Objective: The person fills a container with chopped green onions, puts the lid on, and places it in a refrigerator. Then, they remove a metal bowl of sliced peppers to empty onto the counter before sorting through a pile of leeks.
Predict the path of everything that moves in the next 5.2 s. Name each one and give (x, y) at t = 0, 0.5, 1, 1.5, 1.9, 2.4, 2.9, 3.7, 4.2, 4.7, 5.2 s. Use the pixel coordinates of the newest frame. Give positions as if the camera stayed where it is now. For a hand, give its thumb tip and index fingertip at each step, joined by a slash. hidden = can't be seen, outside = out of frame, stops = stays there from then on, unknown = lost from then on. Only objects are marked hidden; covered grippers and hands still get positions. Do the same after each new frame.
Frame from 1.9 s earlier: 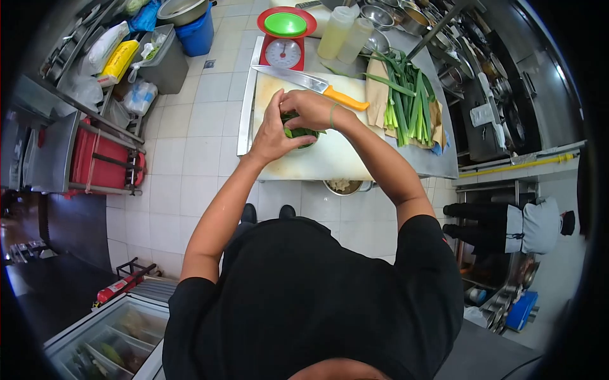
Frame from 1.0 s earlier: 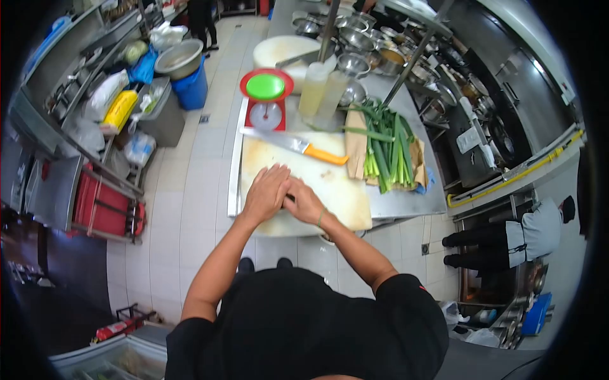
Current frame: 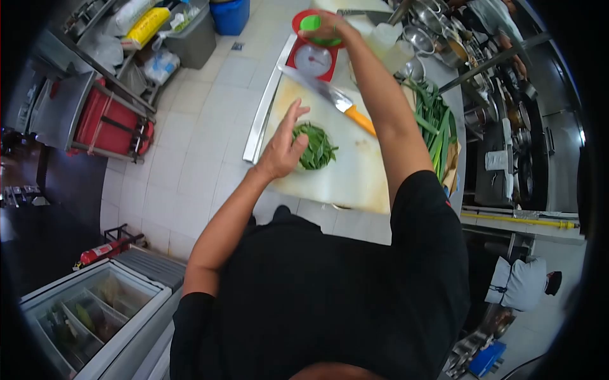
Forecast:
clear plastic container of chopped green onions: (313, 148) (313, 148) (313, 148) (313, 148) (313, 148) (300, 147) (294, 151) (283, 149) (268, 144) (147, 171) (75, 243)
round green lid: (321, 29) (323, 30) (329, 27) (380, 102) (340, 154) (335, 152) (319, 147) (302, 141) (293, 136) (166, 156) (75, 218)
left hand: (309, 138)/(296, 101) (330, 161)/(336, 147) (324, 157)/(322, 156) (327, 150)/(334, 129) (290, 113)/(299, 93) (301, 122)/(314, 119) (287, 112)/(312, 118) (281, 123)/(294, 118) (254, 132)/(272, 124) (141, 142)/(169, 140) (87, 237)/(63, 238)
right hand: (300, 37)/(314, 20) (307, 39)/(327, 12) (319, 29)/(339, 16) (398, 95)/(387, 86) (360, 149)/(348, 139) (355, 149)/(350, 140) (334, 141)/(335, 137) (279, 158)/(308, 117) (266, 163)/(289, 105) (173, 191)/(138, 155) (67, 217)/(71, 218)

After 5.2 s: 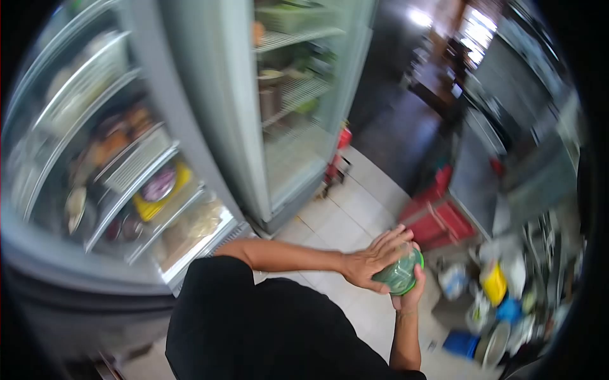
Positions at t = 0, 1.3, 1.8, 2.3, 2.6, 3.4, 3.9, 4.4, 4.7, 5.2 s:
clear plastic container of chopped green onions: (396, 272) (129, 355) (121, 370) (121, 378) (111, 367) (94, 352) (78, 313) (87, 289) (68, 247) hidden
round green lid: (412, 274) (117, 339) (108, 360) (108, 372) (99, 362) (80, 346) (52, 312) (59, 280) (38, 234) hidden
glass refrigerator door: (119, 161) (119, 161) (80, 142) (71, 156) (70, 156) (41, 249) (202, 357) (323, 144) hidden hidden
left hand: (389, 292)/(412, 256) (124, 367)/(127, 334) outside/(113, 357) outside/(108, 368) outside/(100, 359) (88, 371)/(79, 338) (67, 351)/(56, 302) (65, 326)/(56, 254) (40, 282)/(39, 213) unknown
right hand: (421, 266)/(412, 245) (80, 336)/(61, 317) (26, 273)/(25, 266) (29, 274)/(28, 267) (27, 268)/(27, 263) unknown

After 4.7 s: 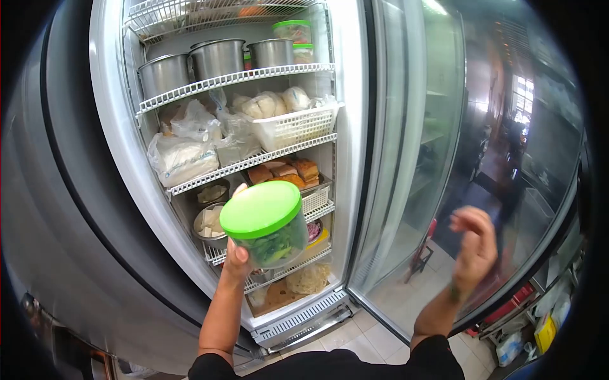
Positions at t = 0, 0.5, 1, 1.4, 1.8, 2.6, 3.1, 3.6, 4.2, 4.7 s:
clear plastic container of chopped green onions: (272, 238) (205, 106) (238, 35) (280, 23) (261, 23) (263, 42) (268, 40) hidden hidden hidden
round green lid: (261, 208) (186, 79) (231, 12) (275, 7) (256, 9) hidden hidden hidden hidden hidden
steel pot of pale green vegetable chunks: (271, 54) (268, 54) (294, 32) (357, 42) (366, 70) (375, 110) (362, 77) (306, 63) (257, 56) (257, 56)
left hand: (240, 249)/(248, 194) (174, 112)/(162, 88) (234, 25)/(207, 25) (297, 15)/(250, 9) (273, 16)/(232, 20) (273, 32)/(270, 37) (274, 22)/(268, 22) (188, 72)/(193, 50) (172, 206)/(166, 196) (192, 235)/(191, 228)
right hand: (471, 233)/(465, 212) (267, 41)/(283, 31) (298, 17)/(309, 23) (374, 26)/(383, 38) (392, 60)/(399, 65) (396, 114)/(405, 104) (391, 73)/(396, 75) (287, 37)/(299, 31) (245, 27)/(253, 23) (152, 67)/(172, 60)

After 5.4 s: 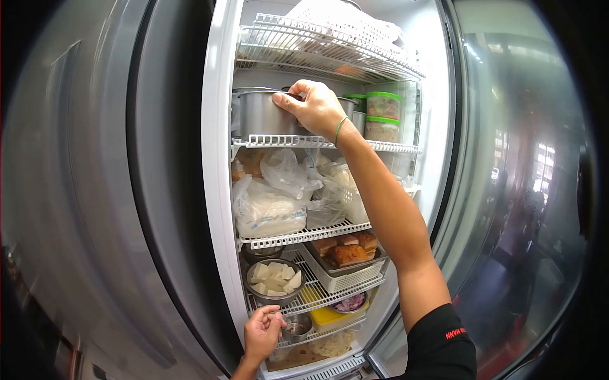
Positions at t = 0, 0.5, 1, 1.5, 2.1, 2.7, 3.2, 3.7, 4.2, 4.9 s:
glass refrigerator door: (519, 195) (519, 195) (519, 195) (519, 195) (498, 359) hidden outside hidden hidden outside
steel pot of sliced peppers: hidden hidden (368, 7) (501, 172) hidden hidden hidden hidden hidden hidden
left hand: (280, 316)/(279, 309) (279, 320)/(278, 314) (285, 333)/(286, 327) (403, 364)/(399, 366) outside outside outside outside unknown
right hand: (275, 100)/(291, 103) outside/(354, 4) (353, 1)/(362, 6) (526, 210)/(520, 207) unknown

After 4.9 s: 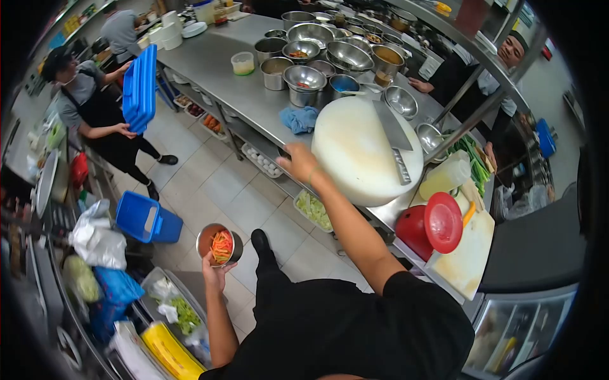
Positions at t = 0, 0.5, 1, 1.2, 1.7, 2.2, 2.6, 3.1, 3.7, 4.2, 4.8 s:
steel pot of sliced peppers: (220, 245) (224, 127) (250, 103) (264, 98) (293, 96) (299, 85) stops
shallow steel mixing bowl: (304, 79) (306, 80) (312, 87) (331, 79) (350, 82) (316, 73) (306, 58) (294, 43) (398, 94) (402, 101) (402, 101)
small bunch of pepper strips: (304, 85) (296, 80) (307, 82) (323, 75) (336, 77) (302, 59) (284, 44) hidden hidden hidden hidden
blue cloth: (299, 119) (299, 119) (299, 119) (299, 119) (299, 119) (299, 119) (299, 119) (299, 119) (304, 115) (264, 104) (256, 95)
left hand: (208, 253)/(218, 244) (210, 127)/(214, 122) (239, 100)/(242, 99) (251, 92)/(253, 94) (280, 87)/(280, 92) (285, 63)/(289, 69) (290, 55)/(298, 51) (283, 45)/(285, 32) (295, 111)/(302, 108) (253, 108)/(254, 101) (260, 116)/(260, 110)
right hand: (278, 159)/(286, 151) (315, 86)/(320, 96) (327, 91)/(338, 85) (348, 82)/(354, 81) (363, 87)/(363, 89) (331, 68)/(334, 67) (294, 62)/(294, 54) (298, 73)/(300, 72) (394, 92)/(400, 95) (362, 68)/(364, 70) (285, 86)/(279, 91)

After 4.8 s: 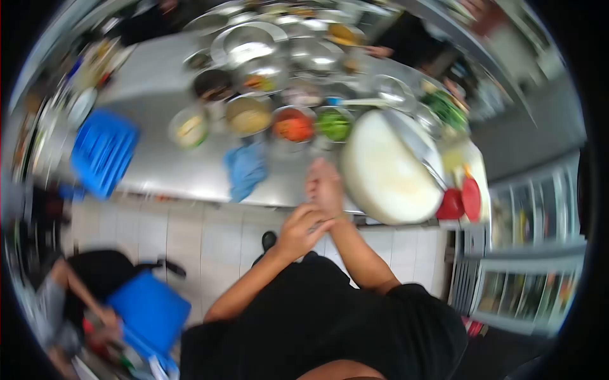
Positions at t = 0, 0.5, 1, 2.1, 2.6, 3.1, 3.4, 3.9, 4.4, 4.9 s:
long green leek leaf: hidden hidden hidden (487, 145) (488, 138) (479, 123) (497, 131) (497, 145) (495, 151) (484, 118)
left hand: (327, 225)/(322, 218) (418, 278)/(406, 282) (460, 298)/(465, 297) (508, 214)/(506, 212) (483, 146)/(480, 140) (479, 113)/(473, 110) (500, 123)/(495, 116) (504, 157)/(505, 154) (504, 161)/(504, 159) (487, 115)/(483, 113)
right hand: (315, 162)/(310, 171) (447, 264)/(442, 275) (480, 274)/(480, 270) (492, 195)/(490, 195) (485, 163)/(482, 161) (481, 131)/(477, 132) (494, 118)/(488, 118) (491, 139)/(487, 141) (486, 140)/(482, 152) (481, 117)/(479, 115)

